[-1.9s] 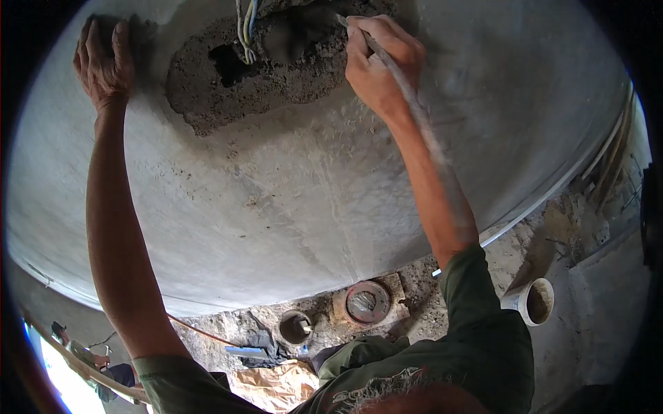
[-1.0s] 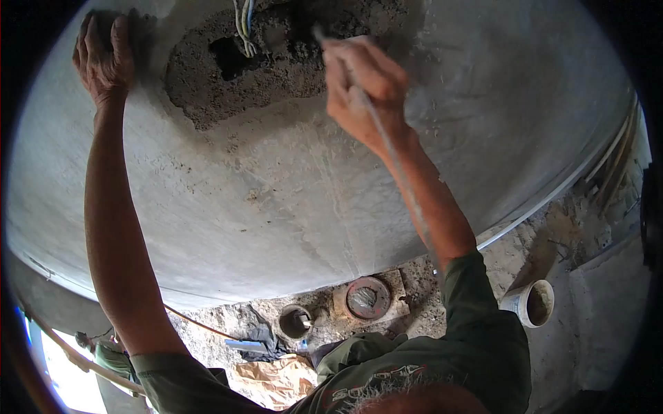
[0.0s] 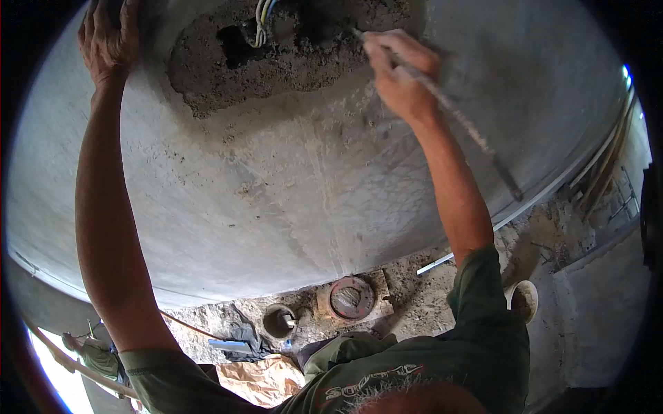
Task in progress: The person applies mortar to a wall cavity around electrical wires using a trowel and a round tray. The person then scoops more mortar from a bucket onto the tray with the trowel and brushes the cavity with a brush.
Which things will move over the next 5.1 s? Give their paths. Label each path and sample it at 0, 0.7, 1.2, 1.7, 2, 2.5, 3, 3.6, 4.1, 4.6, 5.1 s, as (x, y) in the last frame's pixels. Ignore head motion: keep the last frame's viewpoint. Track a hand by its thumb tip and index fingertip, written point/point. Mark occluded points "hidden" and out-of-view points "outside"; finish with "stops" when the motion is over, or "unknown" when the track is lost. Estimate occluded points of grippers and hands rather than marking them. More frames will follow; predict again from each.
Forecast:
long thin metal blade: (448, 103) (441, 122) (444, 107) (427, 126) (416, 132) (380, 154) (384, 136) (433, 120) (439, 119) (432, 119) (422, 131)
right hand: (374, 39)/(371, 35) (364, 36)/(358, 31) (371, 43)/(369, 39) (351, 45)/(350, 40) (334, 53)/(334, 49) (328, 52)/(336, 40) (337, 50)/(336, 41) (371, 33)/(369, 27) (369, 44)/(367, 40) (358, 45)/(356, 40) (352, 49)/(353, 41)

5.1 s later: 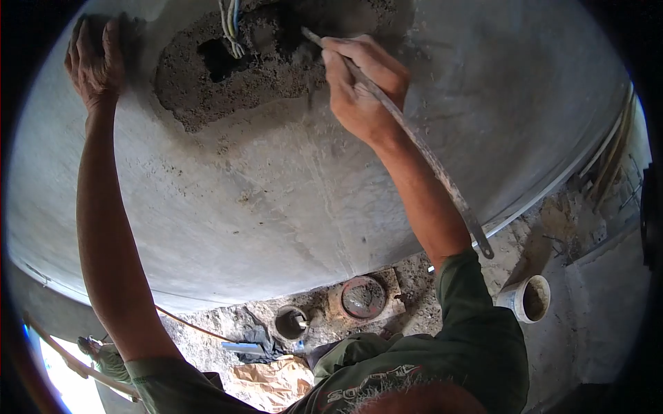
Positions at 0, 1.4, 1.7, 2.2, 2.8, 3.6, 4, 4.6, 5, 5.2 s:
long thin metal blade: (411, 131) (421, 123) (394, 133) (380, 131) (434, 80) (424, 68) (433, 81) (383, 116) (385, 111) (408, 80)
right hand: (330, 50)/(329, 43) (343, 51)/(338, 45) (330, 54)/(329, 48) (325, 57)/(325, 49) (338, 7)/(334, 1) (331, 12)/(329, 9) (345, 3)/(341, 1) (306, 24)/(301, 17) (303, 18)/(303, 12) (317, 10)/(314, 5)

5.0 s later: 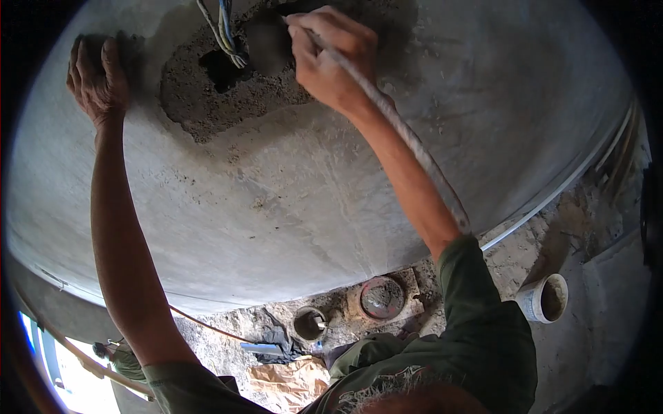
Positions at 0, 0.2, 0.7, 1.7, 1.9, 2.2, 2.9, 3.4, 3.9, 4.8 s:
long thin metal blade: (394, 116) (415, 83) (442, 98) (462, 81) (449, 94) (447, 103) (385, 151) (352, 158) (439, 116) (445, 99)
right hand: (301, 24)/(300, 18) (315, 14)/(312, 9) (340, 25)/(338, 18) (355, 40)/(351, 35) (358, 41)/(354, 36) (346, 49)/(342, 46) (317, 65)/(314, 57) (310, 74)/(306, 61) (353, 44)/(347, 33) (351, 44)/(346, 40)

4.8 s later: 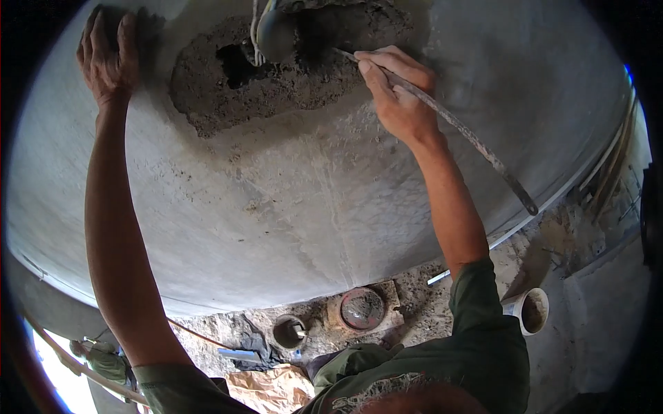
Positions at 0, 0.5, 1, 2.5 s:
long thin metal blade: (450, 118) (437, 124) (372, 164) (451, 120)
right hand: (369, 58)/(364, 53) (355, 63)/(348, 57) (330, 77)/(339, 62) (381, 55)/(378, 48)

